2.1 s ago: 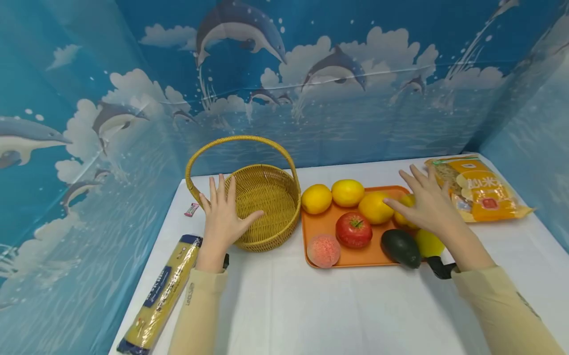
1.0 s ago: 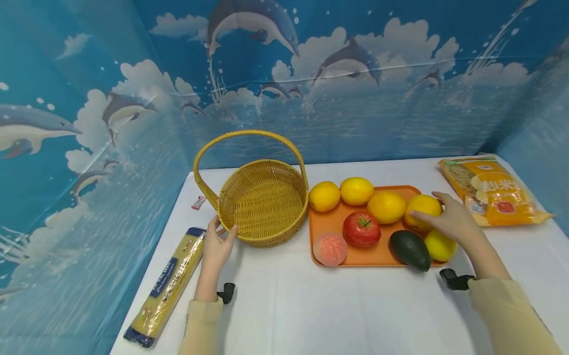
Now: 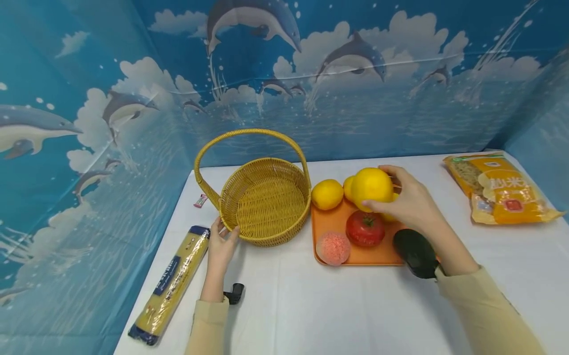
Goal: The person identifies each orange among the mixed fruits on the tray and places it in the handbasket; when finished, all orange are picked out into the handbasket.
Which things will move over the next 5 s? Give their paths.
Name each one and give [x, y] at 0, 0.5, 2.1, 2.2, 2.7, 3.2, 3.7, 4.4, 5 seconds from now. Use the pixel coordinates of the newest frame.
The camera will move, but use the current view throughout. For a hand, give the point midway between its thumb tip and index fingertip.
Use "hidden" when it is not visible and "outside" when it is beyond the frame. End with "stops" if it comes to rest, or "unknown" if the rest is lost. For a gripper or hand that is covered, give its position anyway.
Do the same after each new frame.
yellow orange: [372, 188] [274, 208] [252, 219] stops
yellow orange: [391, 204] [391, 204] [391, 204] [391, 204] [391, 204] [391, 204] [392, 200] [396, 201] [378, 189]
right hand: [378, 183] [281, 204] unknown

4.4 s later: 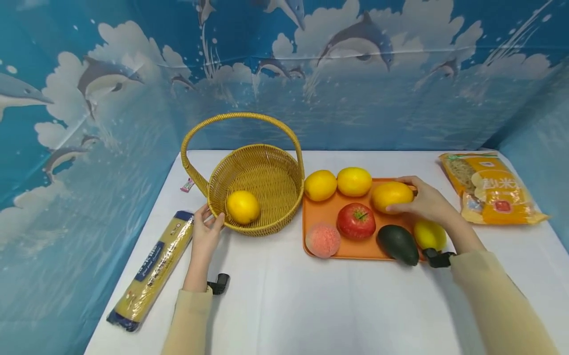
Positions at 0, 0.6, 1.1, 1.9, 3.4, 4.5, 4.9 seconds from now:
yellow orange: [392, 197] [376, 185] [293, 190] [266, 196] stops
right hand: [401, 191] [386, 179] [302, 184] [278, 187] [354, 157] [361, 175] [361, 179]

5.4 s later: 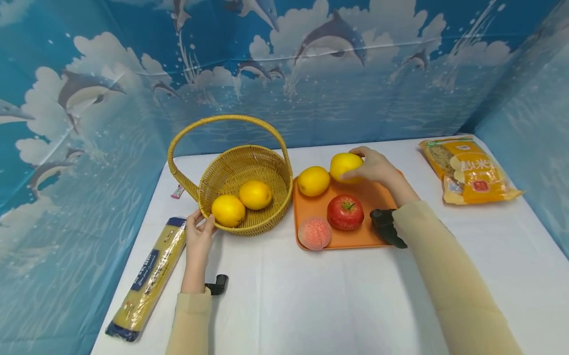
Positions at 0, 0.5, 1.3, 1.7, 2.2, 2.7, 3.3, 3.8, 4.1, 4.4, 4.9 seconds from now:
yellow orange: [347, 168] [334, 162] [262, 198] [253, 204] [253, 203] [254, 204] [254, 204] [250, 207] stops
right hand: [353, 164] [342, 156] [271, 192] [262, 199] [263, 201] [264, 201] [264, 197] [278, 177] [318, 163] [330, 169] [328, 183]

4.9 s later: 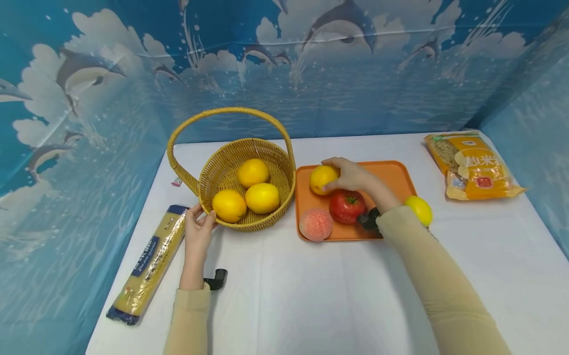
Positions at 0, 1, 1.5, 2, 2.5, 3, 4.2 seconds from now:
yellow orange: [324, 179] [322, 177] [318, 167] [267, 187] [242, 205] [239, 200] [258, 199]
right hand: [331, 175] [330, 176] [323, 165] [275, 184] [249, 203] [247, 200] [267, 199]

